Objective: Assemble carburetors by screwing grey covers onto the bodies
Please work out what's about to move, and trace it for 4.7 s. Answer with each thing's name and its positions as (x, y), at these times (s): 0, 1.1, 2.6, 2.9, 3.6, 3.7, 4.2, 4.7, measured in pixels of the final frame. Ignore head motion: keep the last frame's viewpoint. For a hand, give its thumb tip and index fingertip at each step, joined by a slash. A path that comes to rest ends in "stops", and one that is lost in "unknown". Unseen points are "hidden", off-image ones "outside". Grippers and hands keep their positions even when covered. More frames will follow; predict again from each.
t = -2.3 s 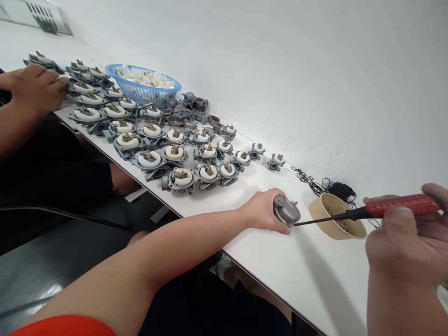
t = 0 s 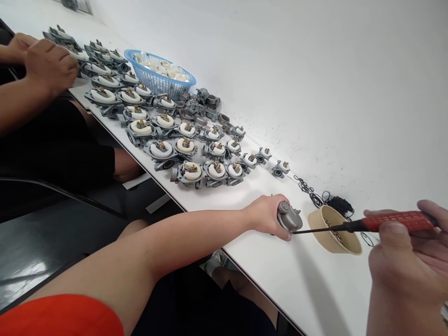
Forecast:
red-handled screwdriver: (371, 224) (360, 216) (347, 208) (348, 211) (348, 209) (348, 209) (347, 211) (346, 213)
right hand: (377, 219)/(420, 200) (367, 213)/(375, 201) (356, 212)/(354, 201) (352, 208)/(354, 200) unknown

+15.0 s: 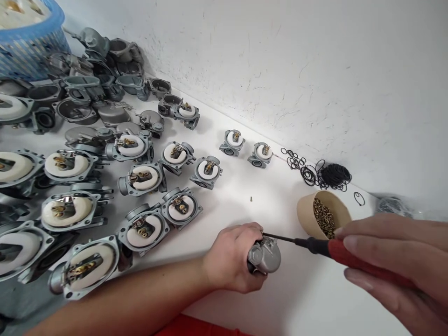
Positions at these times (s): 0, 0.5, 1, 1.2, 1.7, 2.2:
red-handled screwdriver: hidden hidden (331, 245) (329, 241) (401, 255) (280, 223)
carburetor with grey cover: (264, 256) (264, 256) (264, 255) (264, 254) (262, 249) (257, 241)
left hand: (261, 270)/(265, 247) (261, 270)/(264, 244) (262, 268)/(265, 243) (261, 268)/(264, 240) (261, 265)/(260, 234) (262, 260)/(256, 226)

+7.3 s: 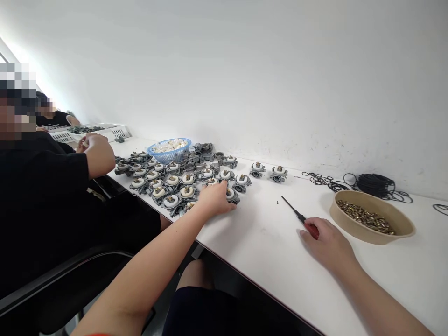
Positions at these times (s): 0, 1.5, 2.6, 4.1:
open carburetor with white float: (231, 196) (232, 194) (243, 197) (286, 232)
left hand: (235, 206)/(227, 188) (234, 202)/(228, 182) (245, 207)/(242, 179) (295, 251)/(282, 217)
right hand: (303, 229)/(306, 227) (303, 229)/(305, 226) (304, 230)/(306, 228) (292, 250)/(290, 224)

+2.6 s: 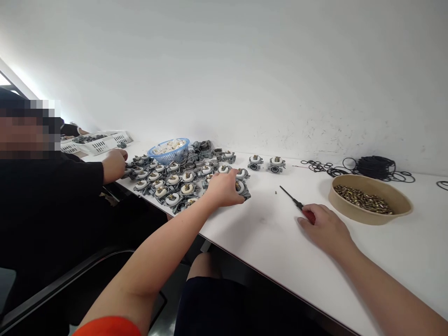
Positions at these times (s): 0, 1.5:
open carburetor with white float: (240, 189) (283, 220)
left hand: (242, 199)/(238, 172) (292, 237)/(279, 206)
right hand: (302, 217)/(304, 215) (288, 236)/(287, 212)

